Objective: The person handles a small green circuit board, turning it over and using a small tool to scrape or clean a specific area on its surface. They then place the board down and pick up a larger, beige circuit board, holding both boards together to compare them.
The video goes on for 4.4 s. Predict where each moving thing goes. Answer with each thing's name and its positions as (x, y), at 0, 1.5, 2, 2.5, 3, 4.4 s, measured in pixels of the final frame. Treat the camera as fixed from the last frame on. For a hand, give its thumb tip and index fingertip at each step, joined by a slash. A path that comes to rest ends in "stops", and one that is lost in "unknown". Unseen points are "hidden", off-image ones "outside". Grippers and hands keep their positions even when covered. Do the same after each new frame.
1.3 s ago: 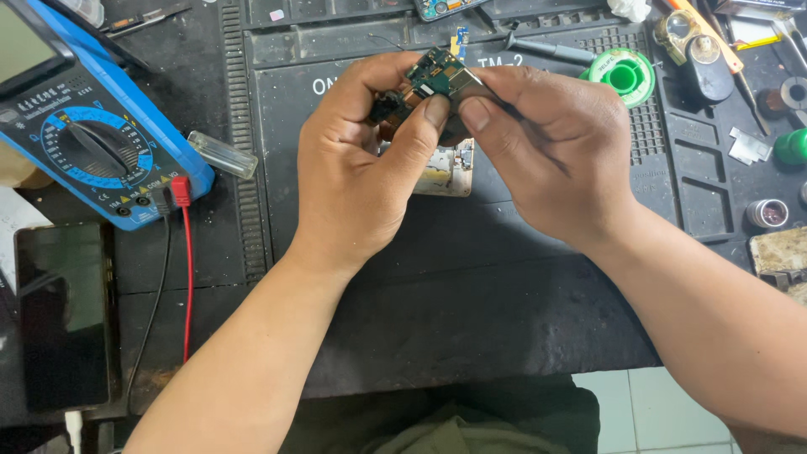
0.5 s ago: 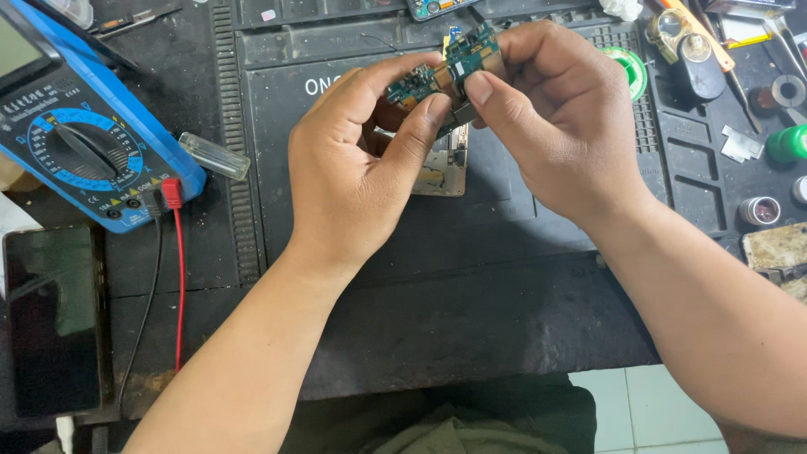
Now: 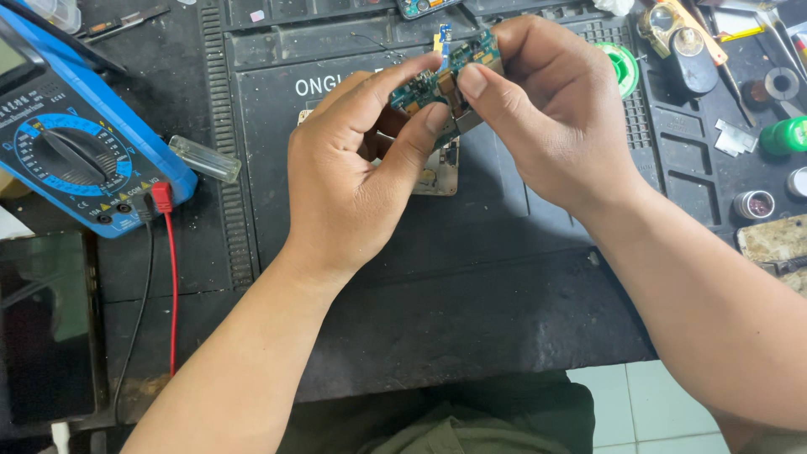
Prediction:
small green circuit board: (450, 82) (446, 86) (428, 77) (437, 73) (462, 59) (427, 57)
left hand: (442, 111)/(439, 60) (445, 116)/(425, 51) (423, 107)/(399, 53) (421, 100)/(398, 41) (420, 106)/(401, 43) (365, 84)/(369, 24)
right hand: (472, 65)/(482, 82) (469, 77)/(484, 74) (448, 90)/(464, 83) (458, 85)/(483, 67) (490, 43)/(502, 60) (453, 76)/(467, 84)

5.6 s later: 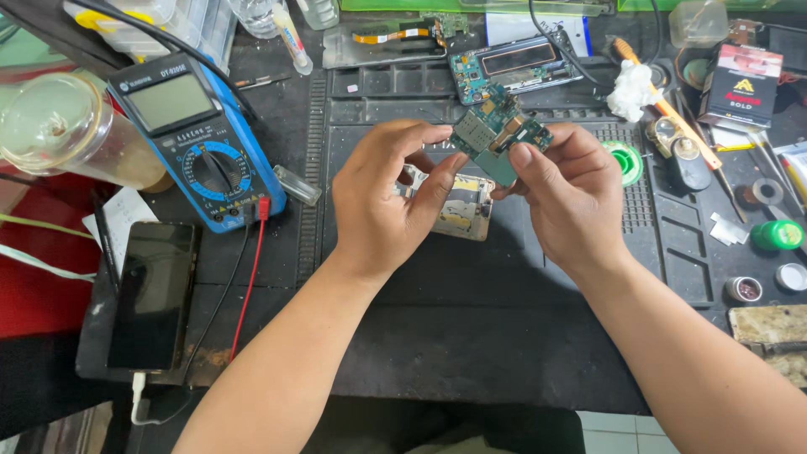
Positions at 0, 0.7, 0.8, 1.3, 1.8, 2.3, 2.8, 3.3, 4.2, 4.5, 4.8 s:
small green circuit board: (499, 134) (500, 137) (501, 130) (502, 128) (503, 131) (493, 148) (492, 151) (491, 148) (440, 162) stops
left hand: (459, 159)/(445, 134) (455, 152)/(448, 133) (455, 151)/(448, 132) (457, 152)/(447, 134) (458, 154)/(446, 142) (488, 184)/(474, 142) (486, 183)/(472, 138) (485, 181)/(472, 139) (380, 139)/(416, 93) (342, 134)/(402, 91) (341, 136)/(404, 88)
right hand: (525, 152)/(537, 143) (520, 157)/(536, 145) (522, 155)/(538, 147) (522, 157)/(543, 142) (524, 159)/(544, 147) (520, 157)/(521, 159) (511, 159)/(517, 157) (532, 150)/(533, 157) (466, 192)/(474, 172) (434, 215)/(476, 140) (435, 216)/(482, 134)

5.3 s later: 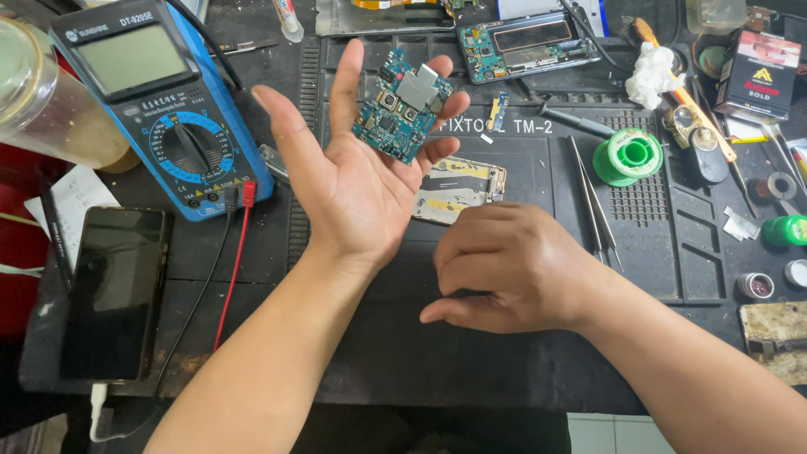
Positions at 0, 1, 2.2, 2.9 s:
small green circuit board: (401, 106) (341, 82) (367, 108) (426, 176)
beige phone frame board: (436, 190) (437, 189) (501, 122) (482, 111)
left hand: (259, 104)/(360, 39) (308, 60)/(309, 18) (360, 145)/(330, 87) (389, 89)/(429, 64)
right hand: (422, 315)/(453, 292) (465, 237)/(467, 135) (515, 166)/(504, 126) (519, 164)/(499, 136)

